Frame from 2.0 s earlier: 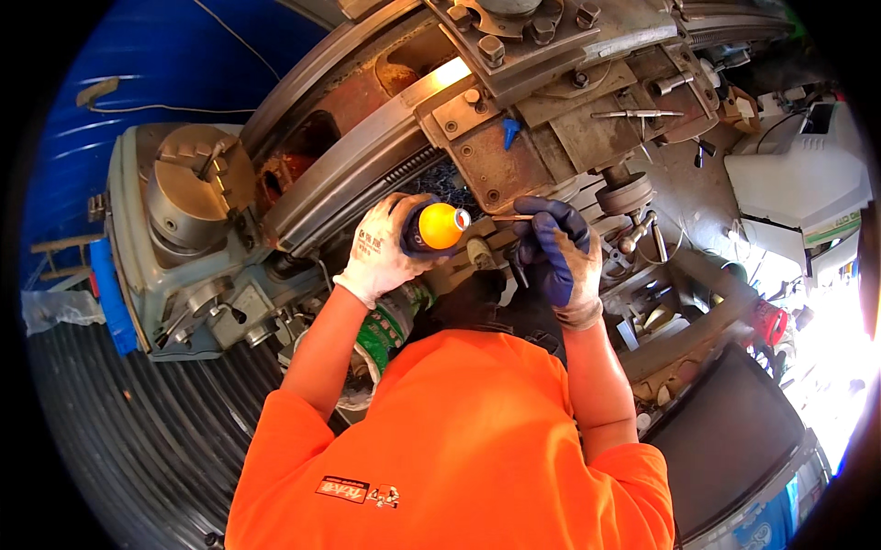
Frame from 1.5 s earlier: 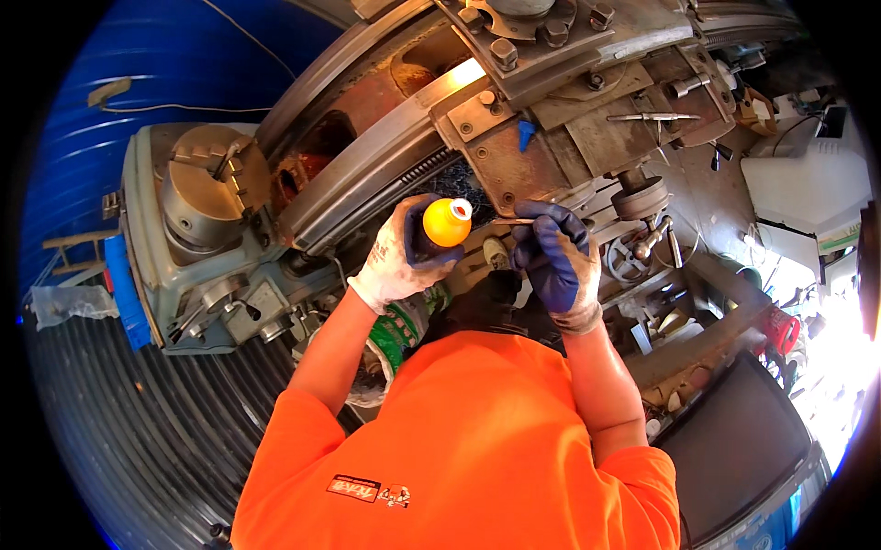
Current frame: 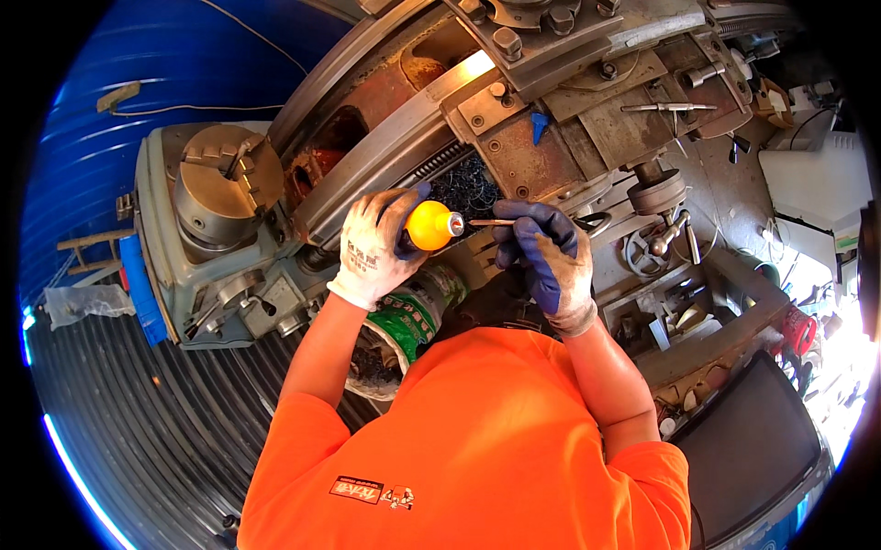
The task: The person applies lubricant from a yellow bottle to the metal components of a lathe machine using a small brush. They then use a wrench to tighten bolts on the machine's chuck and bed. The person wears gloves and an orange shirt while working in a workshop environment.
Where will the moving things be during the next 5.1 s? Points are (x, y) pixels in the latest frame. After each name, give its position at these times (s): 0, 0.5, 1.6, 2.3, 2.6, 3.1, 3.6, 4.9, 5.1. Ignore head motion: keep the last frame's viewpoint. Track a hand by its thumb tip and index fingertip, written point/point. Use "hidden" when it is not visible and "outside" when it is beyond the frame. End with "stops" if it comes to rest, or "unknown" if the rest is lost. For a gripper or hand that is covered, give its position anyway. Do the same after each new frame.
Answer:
yellow-topped lubricant bottle: (428, 225) (430, 224) (412, 219) (405, 220) (403, 218) (395, 223) (402, 227) (332, 224) (320, 222)
small metal threading tap: (493, 223) (493, 220) (458, 218) (440, 213) (440, 210) (529, 172) (525, 155) stops
T-handle tap wrench with tap: (669, 107) (669, 107) (669, 107) (669, 107) (669, 107) (669, 107) (669, 107) (460, 150) (396, 164)
left hand: (422, 244)/(421, 192) (426, 241)/(422, 189) (421, 238)/(399, 186) (414, 239)/(389, 187) (412, 240)/(386, 188) (409, 242)/(373, 194) (411, 246)/(385, 195) (345, 240)/(308, 203) (331, 239)/(298, 203)
right hand: (523, 220)/(503, 208) (522, 220)/(506, 206) (476, 228)/(455, 220) (452, 233)/(444, 233) (457, 232)/(451, 228) (535, 176)/(558, 172) (642, 137)/(670, 123) (444, 167)/(448, 139) (380, 178)/(388, 154)

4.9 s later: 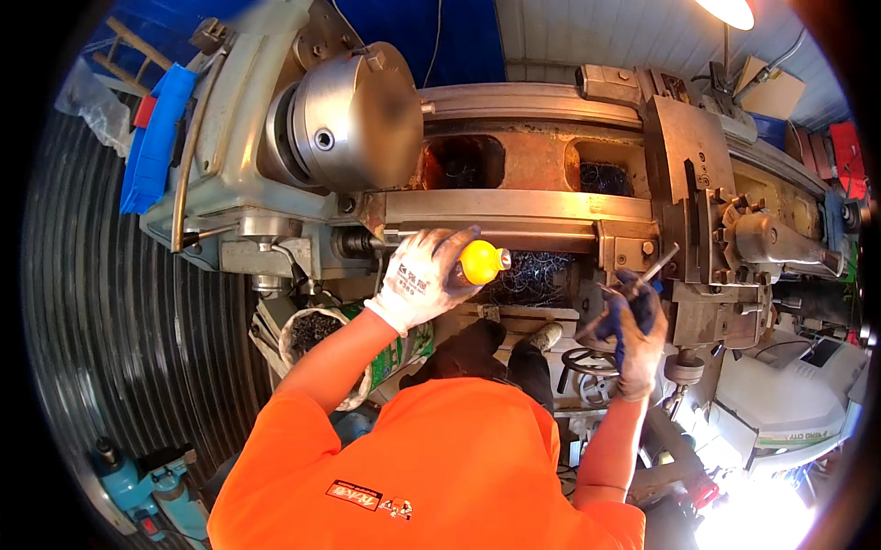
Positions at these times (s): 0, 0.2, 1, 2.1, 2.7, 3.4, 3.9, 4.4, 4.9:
yellow-topped lubricant bottle: (478, 263) (458, 248) (446, 236) (437, 234) (434, 231) (431, 229) (432, 227) (439, 230) (423, 271)
T-handle tap wrench with tap: (630, 290) (579, 262) (518, 245) (494, 245) (490, 242) (489, 238) (495, 238) (502, 135) (486, 111)
left hand: (473, 282)/(473, 227) (452, 268)/(452, 215) (442, 257)/(438, 203) (432, 262)/(424, 203) (430, 259)/(423, 197) (429, 254)/(420, 195) (443, 251)/(427, 196) (464, 244)/(431, 208) (448, 285)/(417, 247)
right hand: (619, 296)/(624, 273) (568, 267)/(575, 247) (495, 252)/(509, 240) (470, 248)/(486, 227) (465, 246)/(479, 228) (464, 242)/(477, 225) (476, 242)/(483, 226) (481, 151)/(488, 135) (472, 126)/(475, 108)

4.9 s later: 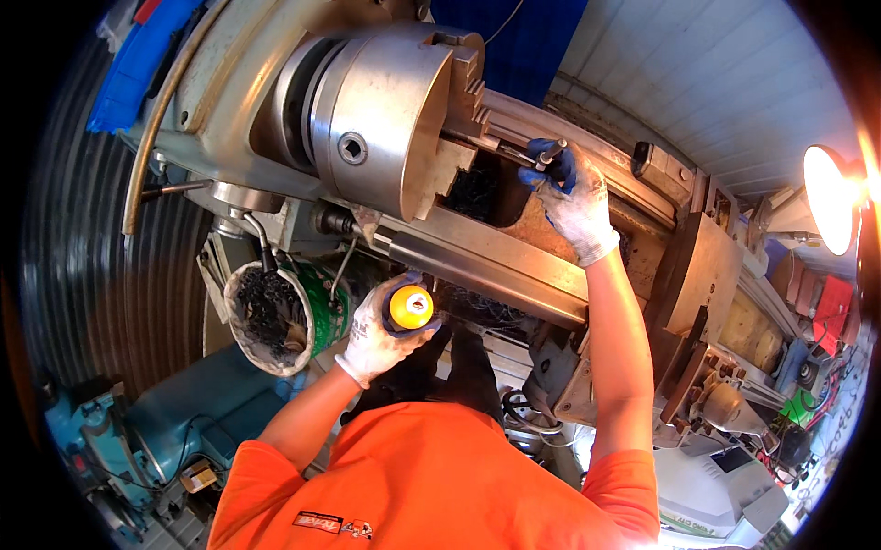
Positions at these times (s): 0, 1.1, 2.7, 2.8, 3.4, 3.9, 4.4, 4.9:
yellow-topped lubricant bottle: (410, 308) (423, 314) (502, 174) (502, 175) (492, 186) (478, 227) (403, 310) (383, 313)
T-handle tap wrench with tap: (544, 159) (535, 165) (537, 165) (536, 166) (536, 170) (554, 165) (516, 180) (490, 181)
left hand: (432, 331)/(411, 280) (438, 331)/(423, 288) (522, 196)/(497, 180) (514, 195)/(501, 175) (513, 213)/(489, 178) (505, 250)/(481, 213) (433, 329)/(409, 283) (409, 334)/(391, 286)
right hand: (525, 176)/(536, 155) (531, 164)/(536, 124) (538, 188)/(526, 143) (538, 187)/(526, 144) (540, 185)/(530, 145) (536, 188)/(540, 168) (490, 187)/(508, 177) (467, 180)/(496, 167)

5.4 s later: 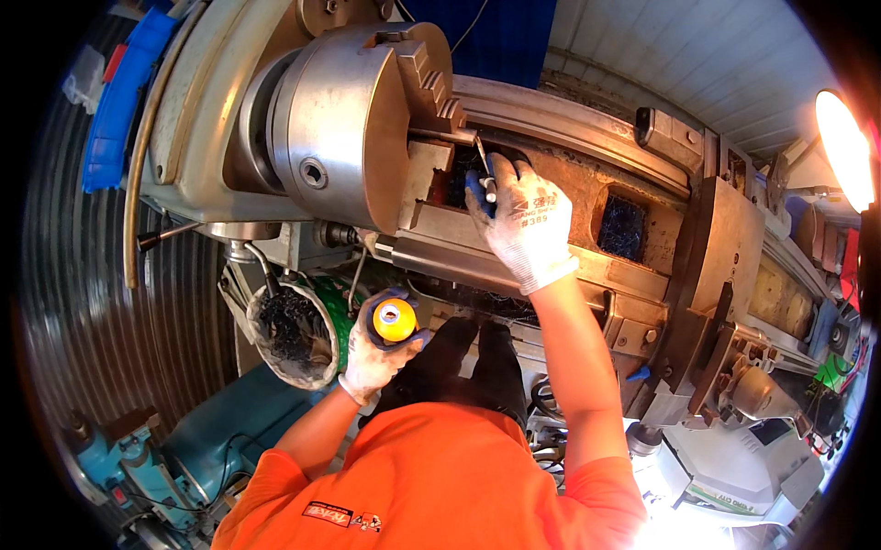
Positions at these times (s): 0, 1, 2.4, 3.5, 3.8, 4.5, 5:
yellow-topped lubricant bottle: (394, 320) (411, 320) (408, 316) (416, 316) (414, 318) (414, 324) (412, 325)
T-handle tap wrench with tap: (490, 187) (521, 136) (523, 155) (516, 149) (518, 153) (516, 152) (519, 159)
left hand: (424, 341)/(398, 295) (441, 338)/(416, 295) (437, 333)/(411, 291) (445, 335)/(419, 290) (444, 335)/(418, 290) (443, 342)/(419, 298) (441, 343)/(417, 298)
right hand: (473, 193)/(495, 167) (516, 163)/(509, 125) (526, 165)/(512, 121) (513, 138)/(507, 155) (524, 141)/(519, 145) (513, 165)/(501, 120) (519, 171)/(508, 132)

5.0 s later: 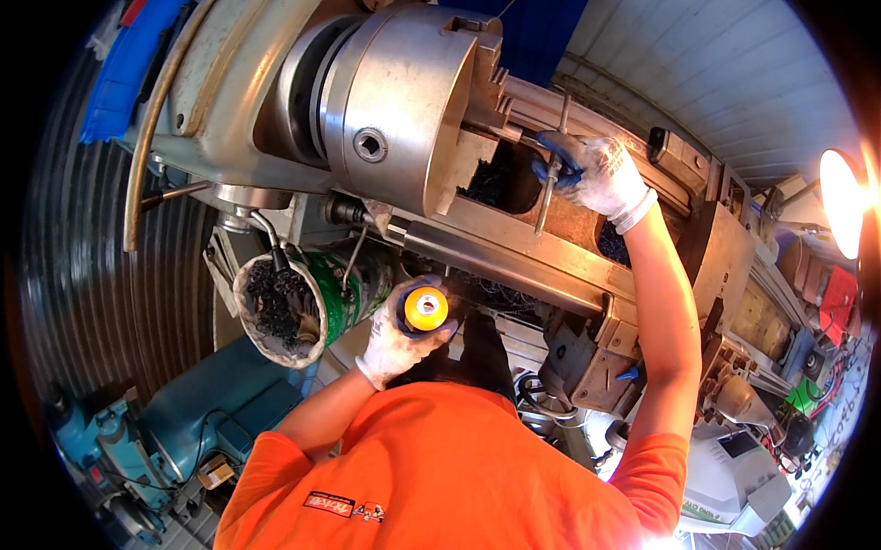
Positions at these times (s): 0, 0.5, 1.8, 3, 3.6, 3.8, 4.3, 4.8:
yellow-topped lubricant bottle: (425, 309) (431, 306) (429, 312) (563, 381) (596, 393) (586, 389) (583, 393) (596, 400)
T-handle tap wrench with tap: (555, 162) (557, 166) (566, 144) (562, 154) stops
blue nozzle cap: (628, 374) (628, 374) (628, 374) (628, 374) (628, 374) (628, 374) (651, 391) (636, 453)
left hand: (452, 330)/(432, 283) (456, 328)/(437, 279) (457, 333)/(433, 286) (554, 400)/(580, 362) (580, 398)/(607, 373) (585, 411)/(602, 375) (583, 414)/(599, 379) (586, 418)/(610, 385)
right hand: (547, 172)/(542, 134) (542, 164)/(552, 130) (550, 131)/(538, 143) (535, 402)/(593, 378) (589, 410)/(621, 394) (613, 387)/(620, 379) (618, 370)/(617, 361) (630, 441)/(634, 423)

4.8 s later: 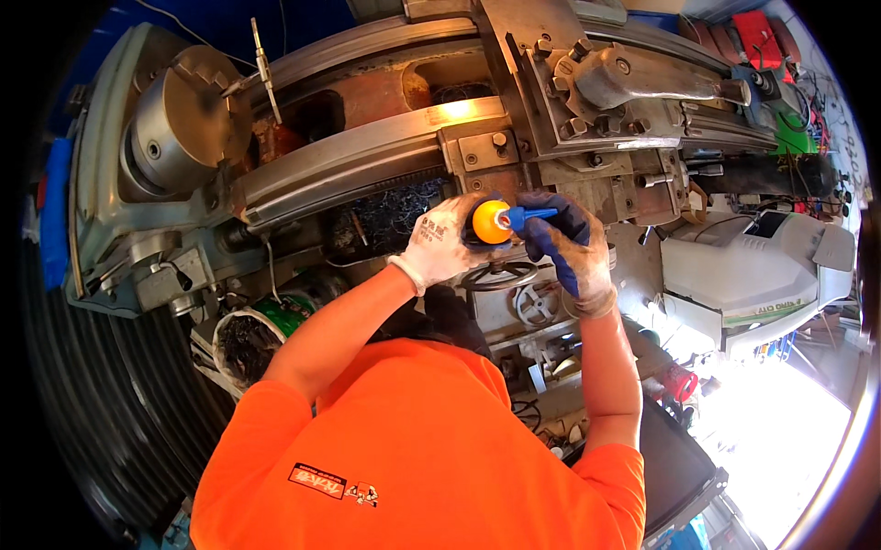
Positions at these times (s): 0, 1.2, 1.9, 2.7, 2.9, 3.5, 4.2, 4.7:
yellow-topped lubricant bottle: (491, 223) (488, 222) (286, 203) (283, 183) (282, 175) (281, 167) (299, 157) (308, 157)
T-handle tap wrench with tap: (264, 70) (264, 70) (264, 70) (278, 79) (275, 80) (283, 73) (298, 83) (313, 89)
blue nozzle cap: (527, 216) (543, 191) hidden hidden hidden hidden hidden hidden
left hand: (499, 249)/(490, 198) (499, 251)/(489, 197) (314, 210)/(286, 183) (305, 190)/(281, 165) (306, 179)/(281, 155) (302, 169)/(276, 153) (313, 169)/(291, 137) (318, 171)/(298, 137)
right hand: (533, 221)/(527, 203) (547, 202)/(543, 184) (278, 68)/(294, 72) (295, 82)/(275, 69) (293, 87)/(269, 74) (300, 85)/(283, 68) (315, 116)/(308, 109) (330, 120)/(322, 116)

